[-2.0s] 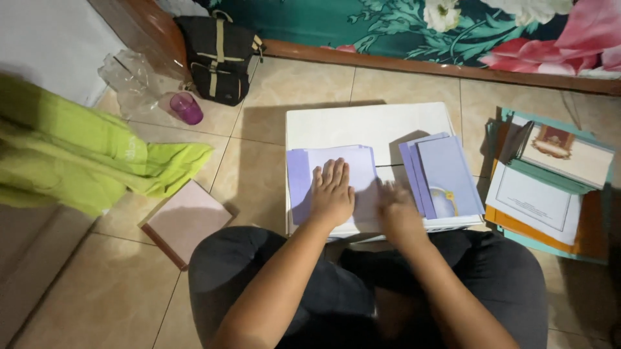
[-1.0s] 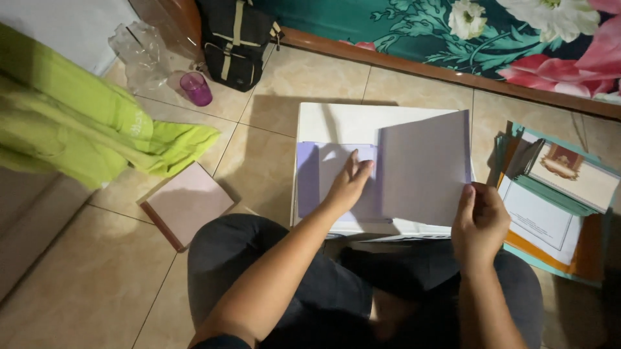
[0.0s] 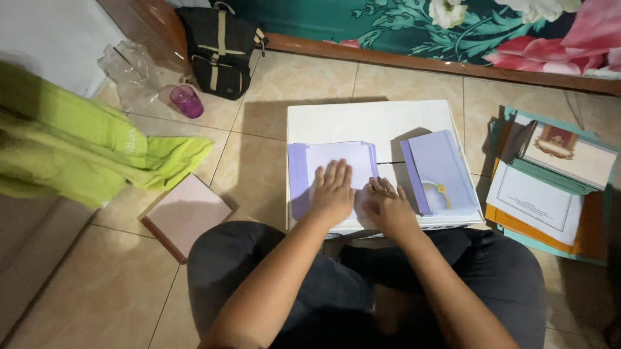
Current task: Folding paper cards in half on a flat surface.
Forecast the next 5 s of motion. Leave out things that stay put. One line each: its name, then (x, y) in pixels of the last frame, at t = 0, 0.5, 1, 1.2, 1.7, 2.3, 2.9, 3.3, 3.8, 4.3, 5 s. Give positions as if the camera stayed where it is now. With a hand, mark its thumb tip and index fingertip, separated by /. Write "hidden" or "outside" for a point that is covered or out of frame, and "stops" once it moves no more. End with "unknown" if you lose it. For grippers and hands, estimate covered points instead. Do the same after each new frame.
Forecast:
lavender folded card: (440, 173) (440, 173) (423, 176) (413, 162) (336, 183) (329, 184) (329, 184) (329, 184) (329, 184) hidden hidden
lavender folded card: hidden hidden hidden hidden (440, 175) (440, 175) (440, 175) (440, 176) (392, 166) (331, 187) (332, 185)
left hand: (353, 189)/(348, 166) (353, 186)/(349, 165) (355, 186)/(349, 166) (361, 159)/(334, 146) (314, 174)/(293, 149) (357, 202)/(345, 172) (362, 194)/(337, 160) (362, 194)/(337, 162) (362, 165)/(335, 151) (307, 176)/(296, 148) (345, 181)/(339, 161)
right hand: (364, 208)/(367, 189) (416, 192)/(454, 170) (450, 177)/(445, 170) (460, 180)/(447, 182) (372, 199)/(377, 184) (370, 207)/(370, 189) (417, 196)/(452, 167) (428, 192)/(441, 182) (452, 182)/(447, 181) (366, 198)/(372, 194) (378, 203)/(384, 188)

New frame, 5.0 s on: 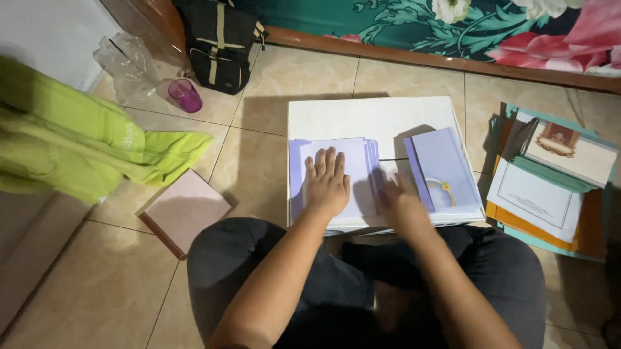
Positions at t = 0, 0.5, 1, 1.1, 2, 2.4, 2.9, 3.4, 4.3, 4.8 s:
lavender folded card: (441, 170) (441, 170) (426, 173) (416, 162) (332, 181) (327, 179) stops
lavender folded card: hidden hidden hidden hidden (442, 171) (442, 171) (442, 171) (439, 172) (394, 169) (356, 162)
left hand: (347, 176)/(340, 155) (347, 175)/(342, 156) (350, 178)/(343, 159) (361, 172)/(346, 158) (334, 163)/(330, 145) (344, 181)/(339, 160) (342, 170)/(335, 151) (342, 172)/(336, 153) (365, 177)/(373, 172) (349, 172)/(351, 175)
right hand: (380, 198)/(385, 183) (424, 192)/(458, 169) (463, 174)/(460, 163) (460, 177)/(452, 173) (369, 201)/(369, 193) (369, 202)/(369, 191) (426, 188)/(446, 162) (411, 195)/(442, 170) (375, 197)/(371, 185) (376, 202)/(379, 176)

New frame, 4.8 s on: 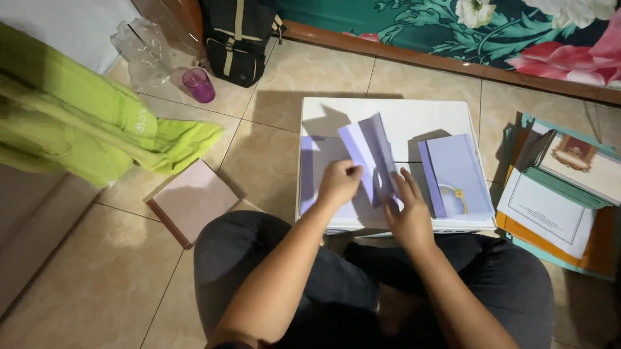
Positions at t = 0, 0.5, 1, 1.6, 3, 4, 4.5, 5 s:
lavender folded card: (369, 160) (345, 177) (341, 174) (341, 174) hidden hidden hidden hidden
lavender folded card: (456, 176) (456, 176) (456, 176) (456, 176) (342, 174) stops
left hand: (361, 170)/(362, 173) (312, 171)/(304, 141) (355, 180)/(353, 159) (357, 180)/(352, 159) (354, 177)/(353, 158) (352, 176)/(356, 159) stops
right hand: (387, 201)/(392, 175) (380, 199)/(381, 197) (380, 200)/(373, 182) (430, 188)/(468, 168) (373, 194)/(374, 184) (423, 188)/(461, 165) (424, 186)/(448, 175) (434, 191)/(468, 167)

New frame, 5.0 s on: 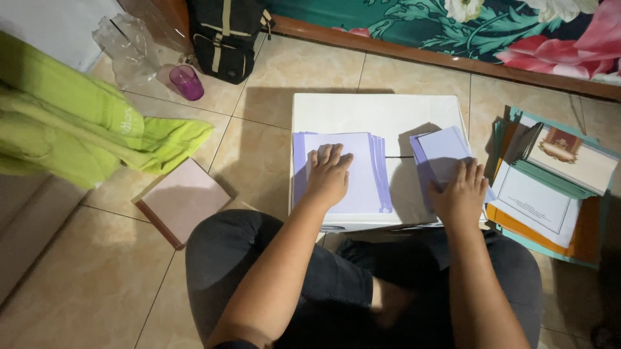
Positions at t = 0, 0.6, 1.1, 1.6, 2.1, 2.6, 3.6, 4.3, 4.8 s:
lavender folded card: (449, 167) (438, 159) (364, 160) (337, 171) stops
lavender folded card: hidden hidden (448, 168) (448, 168) (448, 168) (448, 168) (441, 170) (393, 163) (377, 168)
left hand: (346, 174)/(351, 157) (364, 171)/(362, 161) (333, 157)/(332, 158) (355, 173)/(351, 151) (363, 190)/(341, 149) (364, 192)/(340, 149) (360, 191)/(339, 150) (373, 164)/(372, 164) (358, 166)/(357, 163)
right hand: (430, 187)/(463, 162) (432, 177)/(470, 146) (390, 181)/(401, 174) (376, 195)/(369, 172) (426, 182)/(439, 155) (420, 185)/(458, 162) (414, 189)/(444, 172) (381, 191)/(388, 170) (388, 187)/(395, 172)

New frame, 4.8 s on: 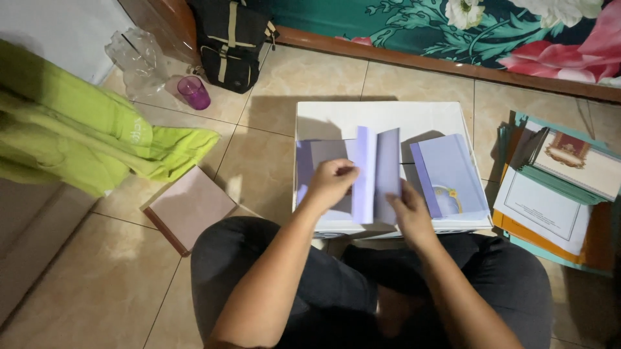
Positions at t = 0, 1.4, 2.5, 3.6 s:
lavender folded card: (376, 175) (336, 180) stops
lavender folded card: (448, 176) (448, 176) (438, 176) (409, 161)
left hand: (357, 173)/(356, 171) (348, 173)/(347, 154) (366, 182)/(374, 175) (381, 175)/(375, 166)
right hand: (388, 194)/(395, 179) (424, 190)/(456, 168) (440, 185)/(447, 177) (430, 179)/(435, 173)

